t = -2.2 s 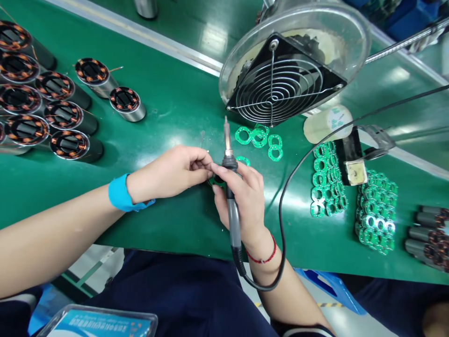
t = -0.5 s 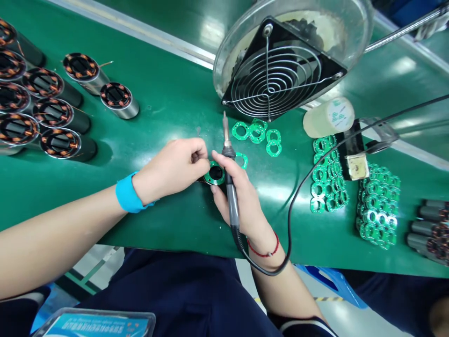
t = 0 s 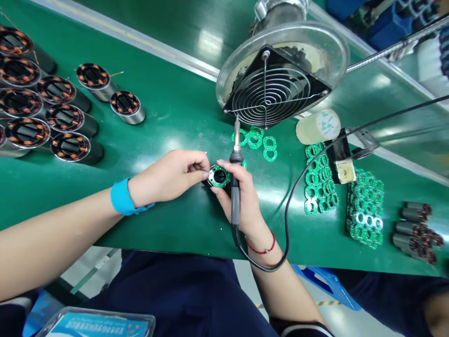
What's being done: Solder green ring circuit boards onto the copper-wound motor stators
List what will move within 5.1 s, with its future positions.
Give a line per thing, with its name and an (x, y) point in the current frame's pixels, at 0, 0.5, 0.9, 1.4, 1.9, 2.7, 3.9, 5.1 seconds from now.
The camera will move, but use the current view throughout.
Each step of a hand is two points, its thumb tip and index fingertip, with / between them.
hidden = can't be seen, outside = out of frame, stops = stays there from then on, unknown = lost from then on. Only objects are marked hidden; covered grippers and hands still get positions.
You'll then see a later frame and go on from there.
soldering iron: (236, 187) (231, 197) (251, 206) (278, 217) (267, 209) (252, 196) (249, 204) (270, 194)
motor stator with green ring board: (218, 176) (216, 180) (215, 176) (217, 176) (217, 175) (218, 181) (217, 190) (215, 187)
left hand: (208, 172)/(204, 179) (210, 172)/(208, 177) (203, 171)/(203, 177) (202, 171)/(199, 178) (200, 173)/(198, 179) (223, 177)/(228, 180) (235, 191)/(230, 184) (228, 193)/(220, 168)
right hand: (214, 185)/(219, 164) (212, 190)/(209, 169) (230, 191)/(231, 172) (261, 212)/(243, 194) unknown

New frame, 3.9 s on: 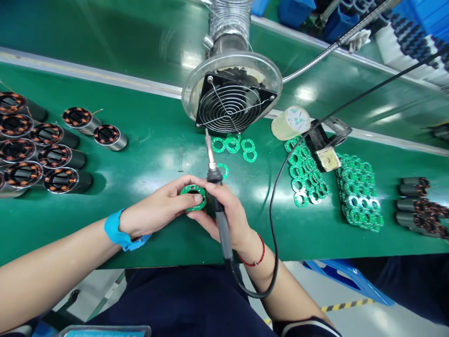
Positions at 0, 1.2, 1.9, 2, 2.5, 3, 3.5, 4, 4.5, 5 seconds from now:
soldering iron: (220, 206) (235, 194) (223, 212) (223, 211) (240, 214) (231, 196) (219, 209) (243, 207) (233, 204) (235, 196)
motor stator with green ring board: (193, 198) (188, 195) (199, 206) (200, 205) (197, 209) (195, 194) (196, 205) (202, 197) (203, 187) (198, 192)
left hand: (210, 196)/(209, 190) (202, 199)/(190, 178) (209, 213)/(213, 197) (210, 209)/(214, 196) (207, 211)/(206, 209) (193, 196)/(198, 183) (199, 202)/(202, 194) (208, 199)/(207, 202) (190, 192)/(202, 171) (200, 197)/(205, 191)
right hand: (190, 213)/(203, 182) (205, 200)/(211, 177) (187, 217)/(205, 190) (188, 216)/(207, 189) (213, 203)/(211, 195) (204, 197)/(211, 178) (194, 221)/(204, 185) (219, 197)/(226, 183) (214, 192)/(215, 180) (204, 194)/(216, 173)

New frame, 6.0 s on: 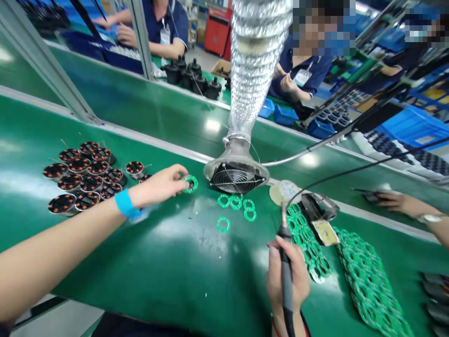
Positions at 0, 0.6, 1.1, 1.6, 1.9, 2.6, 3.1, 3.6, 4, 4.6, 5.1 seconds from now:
soldering iron: (286, 267) (296, 253) (310, 252) (232, 227) (228, 229) (265, 270) (263, 268) (259, 276) (243, 256) (222, 243) (212, 247)
motor stator with green ring board: (189, 184) (186, 137) (186, 137) (186, 137) (186, 137) (186, 137) (186, 137) (186, 137) (186, 137) (186, 137) hidden
copper-wound motor stator: (145, 181) (145, 181) (147, 183) (180, 224) (191, 225) (205, 229) (206, 230) (206, 231) (206, 231) (199, 235) (197, 234)
green ring circuit board: (223, 225) (223, 225) (223, 225) (223, 225) (223, 225) (223, 225) (223, 225) (223, 225) (223, 225) (205, 237) (200, 234)
left hand: (193, 184)/(191, 178) (195, 140)/(184, 140) (141, 190)/(148, 184) (182, 232)/(184, 216) (191, 233)/(197, 220) (211, 237)/(212, 224) (210, 239)/(212, 224) (210, 239)/(214, 225) (209, 238)/(211, 225) (195, 243)/(204, 231) (190, 223)/(188, 228)
right hand: (266, 248)/(268, 238) (286, 234)/(287, 223) (288, 229)/(289, 221) (220, 230)/(226, 213) (219, 223)/(227, 211) (247, 251)/(246, 250) (246, 250)/(245, 250) (244, 261)/(249, 246) (229, 247)/(233, 234) (206, 236)/(209, 220) (196, 241)/(200, 221)

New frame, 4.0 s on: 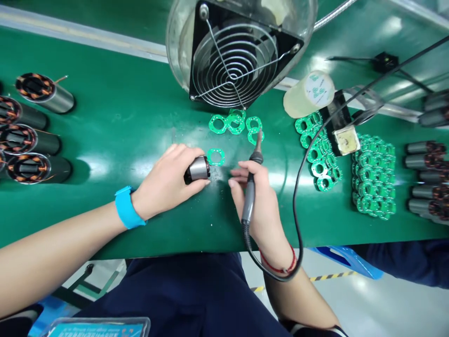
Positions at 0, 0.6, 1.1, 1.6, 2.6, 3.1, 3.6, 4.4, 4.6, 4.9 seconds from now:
soldering iron: (250, 187) (221, 180) (208, 187) (207, 192) (229, 195) (212, 178) (209, 195) (238, 202) (205, 185) (215, 180)
copper-wound motor stator: (199, 169) (190, 175) (186, 175) (187, 175) (190, 175) (195, 169) (189, 172) (194, 171) (191, 171) (197, 169)
green ring circuit board: (215, 157) (200, 176) (192, 174) (192, 176) (194, 175) (201, 168) (195, 171) (199, 170) (195, 170) (204, 169)
left hand: (204, 176)/(204, 160) (186, 186)/(195, 169) (171, 164)/(171, 171) (182, 165)/(183, 170) (174, 166)/(174, 170) (175, 167)/(180, 171) (180, 166)/(181, 171) (177, 166)/(177, 170) (176, 165)/(177, 169) (179, 175)/(185, 172)
right hand: (232, 180)/(235, 165) (198, 175)/(197, 153) (187, 183)/(184, 157) (194, 182)/(176, 162) (212, 189)/(208, 161) (190, 178)/(189, 151) (194, 182)/(181, 164) (222, 196)/(214, 171) (196, 184)/(182, 155) (197, 178)/(191, 151)

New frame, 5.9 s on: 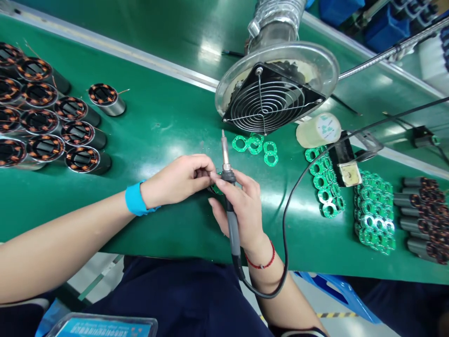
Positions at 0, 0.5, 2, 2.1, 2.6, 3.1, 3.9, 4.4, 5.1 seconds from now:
soldering iron: (231, 206) (275, 222) (262, 205) (258, 207) (262, 204) (258, 210) (251, 211) (268, 209) (264, 205)
copper-wound motor stator: (217, 185) (221, 184) (220, 187) (223, 189) (225, 180) (218, 195) (220, 201) (223, 196) (221, 205)
green ring circuit board: (217, 186) (221, 183) (220, 189) (223, 190) (228, 188) (219, 199) (221, 201) (225, 200) (223, 207)
left hand: (215, 178)/(211, 182) (208, 175)/(208, 185) (223, 190)/(231, 184) (221, 190)/(229, 179) (221, 188)/(222, 162) (218, 191)/(224, 184) (228, 195)/(228, 186) (225, 201)/(227, 188) (228, 211)/(228, 204)
right hand: (215, 197)/(213, 177) (258, 213)/(251, 187) (238, 192)/(247, 178) (240, 190)/(240, 184) (233, 190)/(246, 171) (237, 195)/(232, 192) (213, 217)/(236, 181) (243, 194)/(248, 187) (232, 200)/(244, 175)

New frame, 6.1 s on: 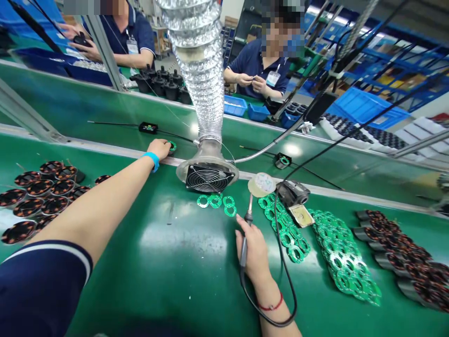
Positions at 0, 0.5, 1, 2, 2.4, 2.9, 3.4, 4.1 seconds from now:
soldering iron: (246, 239) (226, 243) (223, 261) (216, 242) (206, 256) (211, 240) (205, 247) (230, 276)
copper-wound motor stator: (170, 148) (124, 165) (124, 165) (124, 165) (124, 165) (124, 165) hidden hidden
green ring circuit board: (172, 146) (122, 164) (122, 164) (122, 164) (122, 164) (122, 164) hidden hidden
copper-wound motor stator: (79, 210) (76, 208) (115, 224) (162, 245) (180, 243) (175, 239) stops
green ring circuit board: (230, 211) (230, 211) (230, 211) (206, 230) (201, 230) (205, 233) (195, 239) (194, 234)
left hand: (177, 142)/(173, 142) (94, 193)/(92, 191) (124, 232)/(127, 223) (166, 253)/(166, 238) (183, 254)/(182, 238) (175, 243)/(183, 235) (177, 245)/(181, 230) (177, 246)/(181, 233)
right hand: (238, 230)/(233, 216) (214, 240)/(217, 221) (212, 251)/(209, 233) (207, 241)/(207, 223) (196, 256)/(192, 238) (204, 240)/(199, 225) (200, 245)/(193, 228) (211, 264)/(212, 257)

